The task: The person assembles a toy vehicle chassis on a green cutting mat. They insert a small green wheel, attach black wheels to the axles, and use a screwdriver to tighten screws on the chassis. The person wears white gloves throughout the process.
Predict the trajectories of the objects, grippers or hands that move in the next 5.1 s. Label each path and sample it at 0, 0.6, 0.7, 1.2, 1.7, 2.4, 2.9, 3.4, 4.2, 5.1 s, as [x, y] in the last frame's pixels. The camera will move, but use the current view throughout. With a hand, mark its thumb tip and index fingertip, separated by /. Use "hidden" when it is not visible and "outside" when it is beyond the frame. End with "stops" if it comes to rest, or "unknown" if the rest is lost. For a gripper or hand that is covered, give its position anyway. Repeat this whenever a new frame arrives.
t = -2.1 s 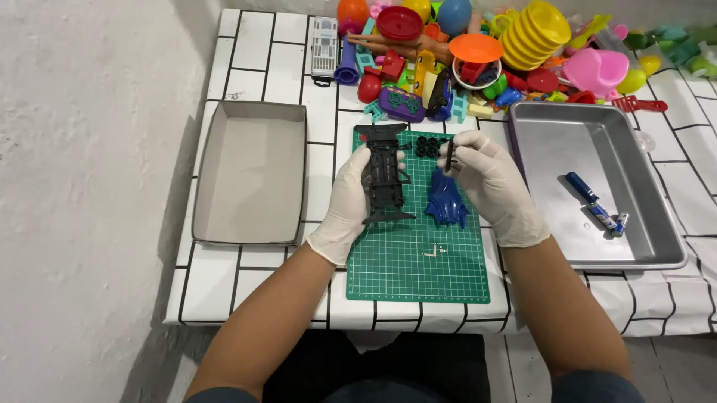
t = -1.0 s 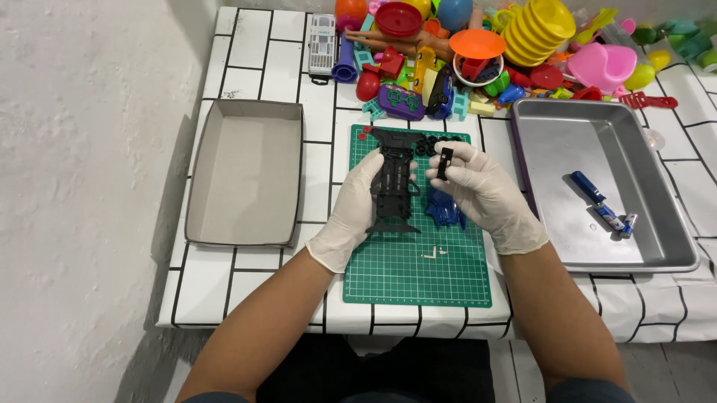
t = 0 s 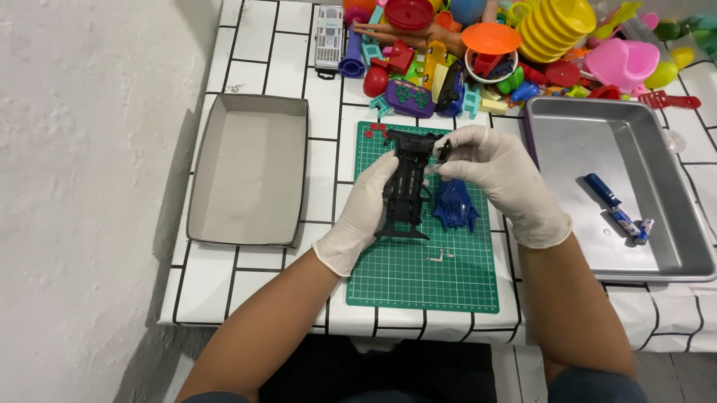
small black plastic cover: [445, 151] [421, 157] [420, 157] [417, 158] [410, 164] [405, 160] [404, 161] [408, 160] hidden hidden
left hand: [400, 159]/[417, 148] [398, 159]/[416, 148] [399, 162]/[417, 151] [399, 158]/[419, 148] [399, 156]/[408, 160] [395, 153]/[402, 172] [390, 157]/[403, 158] [391, 154]/[399, 150] [402, 164]/[401, 156] [409, 176]/[407, 161]
right hand: [434, 174]/[439, 150] [419, 168]/[423, 150] [418, 167]/[423, 149] [416, 164]/[420, 151] [415, 167]/[413, 155] [414, 163]/[415, 147] [415, 165]/[414, 159] [422, 161]/[420, 162] [424, 168]/[428, 160] [427, 171]/[435, 159]

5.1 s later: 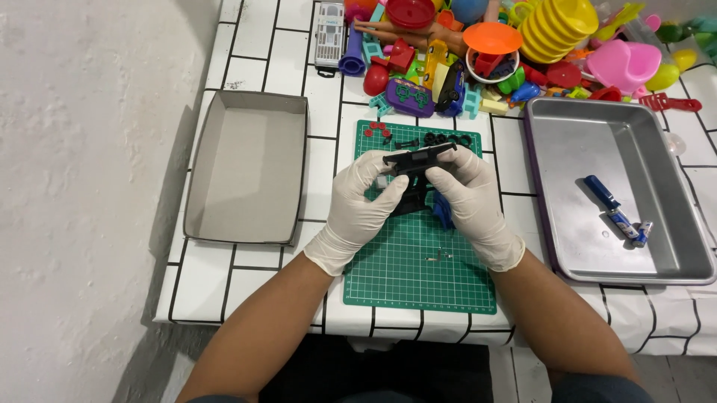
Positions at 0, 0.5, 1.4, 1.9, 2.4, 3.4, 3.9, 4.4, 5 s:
black toy car chassis: [414, 180] [410, 182] [409, 182] [407, 187] [408, 182] [410, 188] [404, 191] [409, 192] [401, 187]
left hand: [406, 175]/[405, 160] [393, 166]/[399, 151] [392, 165]/[399, 161] [398, 160]/[400, 148] [395, 166]/[397, 139] [406, 160]/[411, 151] [403, 161]/[409, 155] [409, 164]/[415, 158] [398, 156]/[407, 159]
right hand: [425, 171]/[433, 159] [432, 168]/[429, 163] [429, 171]/[433, 163] [425, 162]/[425, 157] [414, 167]/[419, 147] [425, 158]/[431, 147] [411, 178]/[416, 153] [420, 172]/[419, 154] [427, 167]/[413, 159]

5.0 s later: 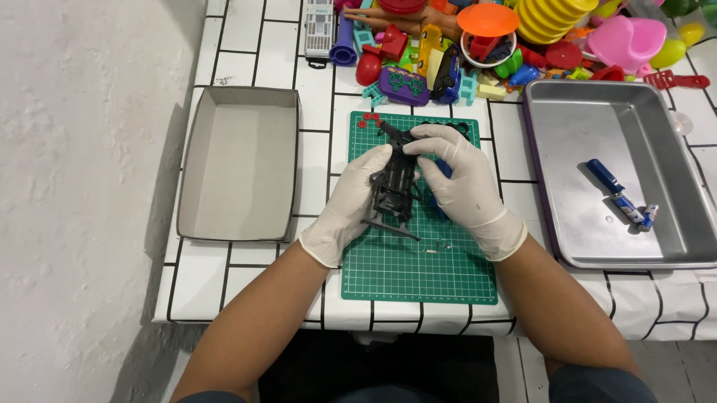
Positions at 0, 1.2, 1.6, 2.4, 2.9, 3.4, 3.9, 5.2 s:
long metal contact strip: [432, 250] hidden [432, 251] [446, 201] [435, 159] [437, 161] [421, 193] [402, 197]
left hand: [392, 147]/[402, 150] [384, 144]/[400, 141] [382, 143]/[400, 145] [397, 150]/[421, 150] [393, 146]/[413, 145] [397, 144]/[413, 141] [387, 142]/[404, 132] [396, 152]/[407, 137]
right hand: [422, 157]/[407, 149] [437, 255]/[441, 250] [440, 255]/[445, 242] [446, 203]/[445, 199] [429, 165]/[432, 156] [438, 162]/[438, 157] [426, 193]/[426, 189] [407, 195]/[408, 194]

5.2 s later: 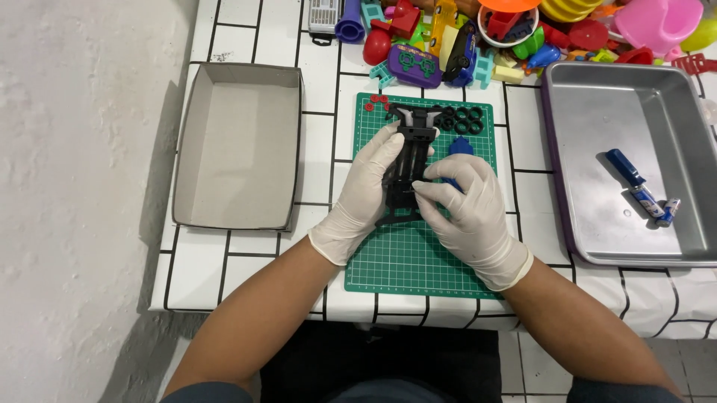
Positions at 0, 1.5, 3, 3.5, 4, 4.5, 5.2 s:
black toy car chassis: [410, 163] [407, 162] [400, 157] stops
long metal contact strip: [410, 187] [400, 192] [398, 189] stops
left hand: [405, 138]/[417, 122] [404, 136]/[418, 117] [389, 125]/[405, 115] [385, 127]/[404, 115] [384, 120]/[405, 106] [384, 123]/[405, 109] [383, 123]/[406, 111]
right hand: [416, 185]/[417, 184] [410, 189]/[414, 171] [416, 191]/[407, 170] [410, 201]/[402, 192] [410, 199]/[397, 181] [469, 152]/[454, 139] [467, 246]/[467, 238]

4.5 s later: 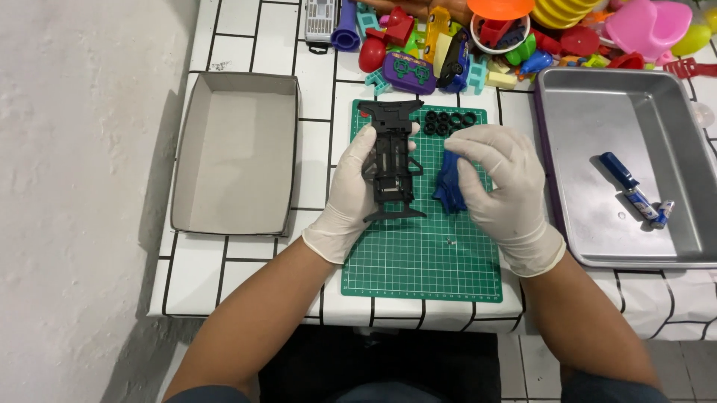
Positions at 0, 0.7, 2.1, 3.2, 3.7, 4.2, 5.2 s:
small metal contact clip: [451, 242] [451, 242] hidden [406, 207] [389, 188] [388, 182] hidden
right hand: [459, 157]/[445, 145] [461, 250]/[461, 242] [442, 242]/[441, 241] [413, 209]/[410, 206] [396, 184]/[399, 186] [391, 178]/[394, 178] [397, 181]/[394, 173]

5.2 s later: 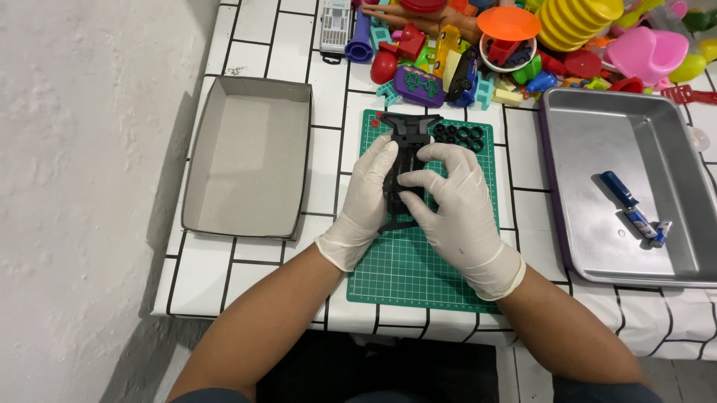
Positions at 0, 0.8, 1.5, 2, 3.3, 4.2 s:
black toy car chassis: [406, 168] [400, 166] [405, 169] [407, 171] [364, 162] [359, 155]
left hand: [394, 140]/[415, 131] [385, 132]/[404, 125] [392, 136]/[408, 123] [393, 139]/[408, 124] [352, 135]/[365, 122] [336, 128]/[350, 116]
right hand: [408, 190]/[406, 182] [418, 194]/[400, 190] [462, 154]/[451, 145] [432, 174]/[427, 160] [434, 163]/[440, 180] [398, 177]/[392, 155]

